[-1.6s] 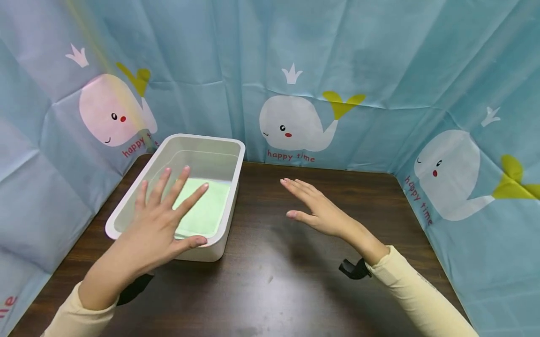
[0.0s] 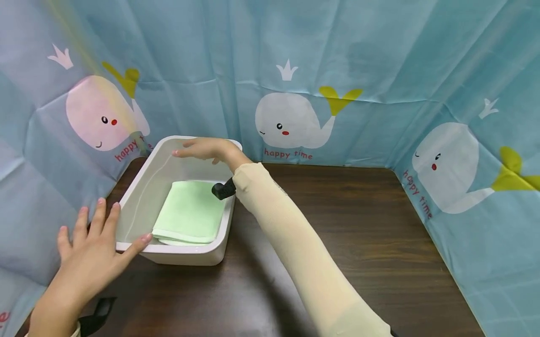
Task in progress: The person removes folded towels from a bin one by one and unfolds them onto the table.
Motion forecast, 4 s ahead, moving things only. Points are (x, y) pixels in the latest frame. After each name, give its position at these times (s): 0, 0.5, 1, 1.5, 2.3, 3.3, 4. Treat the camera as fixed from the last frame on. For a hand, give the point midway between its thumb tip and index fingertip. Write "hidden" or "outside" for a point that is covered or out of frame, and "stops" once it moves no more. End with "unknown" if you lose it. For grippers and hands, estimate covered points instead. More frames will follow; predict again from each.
light green towel: (191, 212) (191, 212) (191, 212) (191, 212) (186, 212) (185, 207) (171, 177)
right hand: (167, 149) (170, 166) (174, 178) (168, 180) (169, 185) (167, 178) (144, 144)

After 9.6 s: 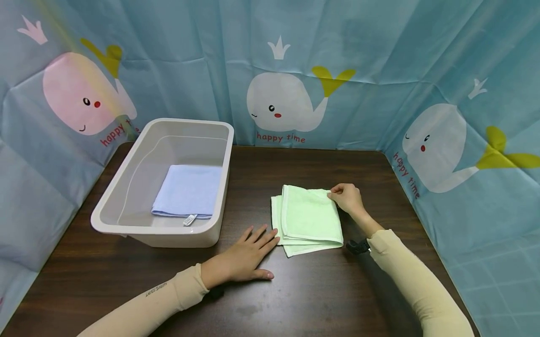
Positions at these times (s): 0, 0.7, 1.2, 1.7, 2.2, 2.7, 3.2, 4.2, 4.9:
right hand: (326, 194) (286, 209) (277, 230) (279, 231) (283, 229) (276, 228) (287, 208) (327, 190) (342, 191)

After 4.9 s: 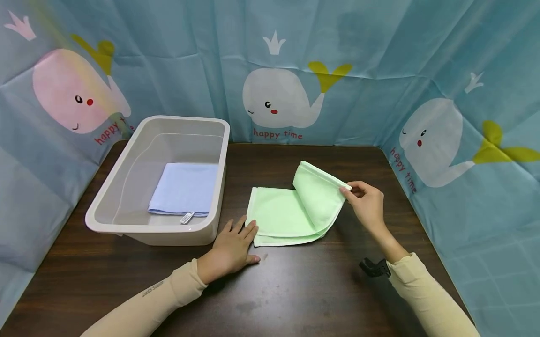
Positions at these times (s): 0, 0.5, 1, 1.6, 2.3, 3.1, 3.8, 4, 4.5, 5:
left hand: (254, 245) (251, 243) (251, 243) (255, 246) (262, 250) (261, 268) stops
right hand: (339, 188) (356, 205) (362, 230) (365, 232) (349, 227) (281, 224) (266, 235) (266, 235) (268, 231) (268, 221)

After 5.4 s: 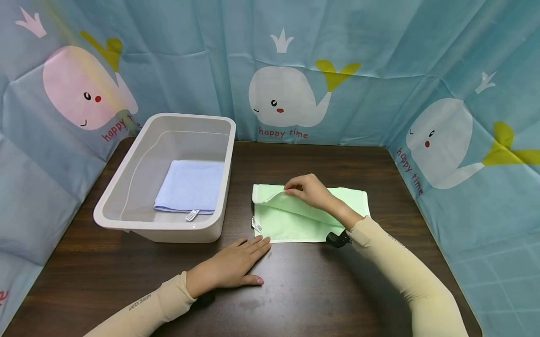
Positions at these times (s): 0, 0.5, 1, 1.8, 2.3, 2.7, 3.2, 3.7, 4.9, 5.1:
light green towel: (311, 213) (310, 204) (309, 199) stops
right hand: (279, 193) (281, 162) (279, 152) (292, 155) (337, 165) (358, 181) (355, 185) (359, 173) (348, 159) (346, 162)

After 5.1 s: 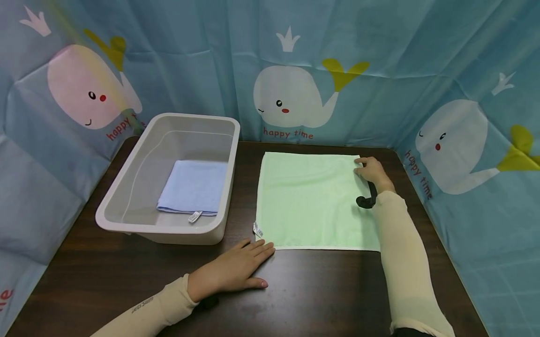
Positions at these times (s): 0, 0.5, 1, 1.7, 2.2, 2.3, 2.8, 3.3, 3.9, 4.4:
right hand: (352, 164) (341, 159) (284, 153) (258, 149) (260, 152) (264, 151) (305, 165) (340, 198) (346, 219) (353, 227)

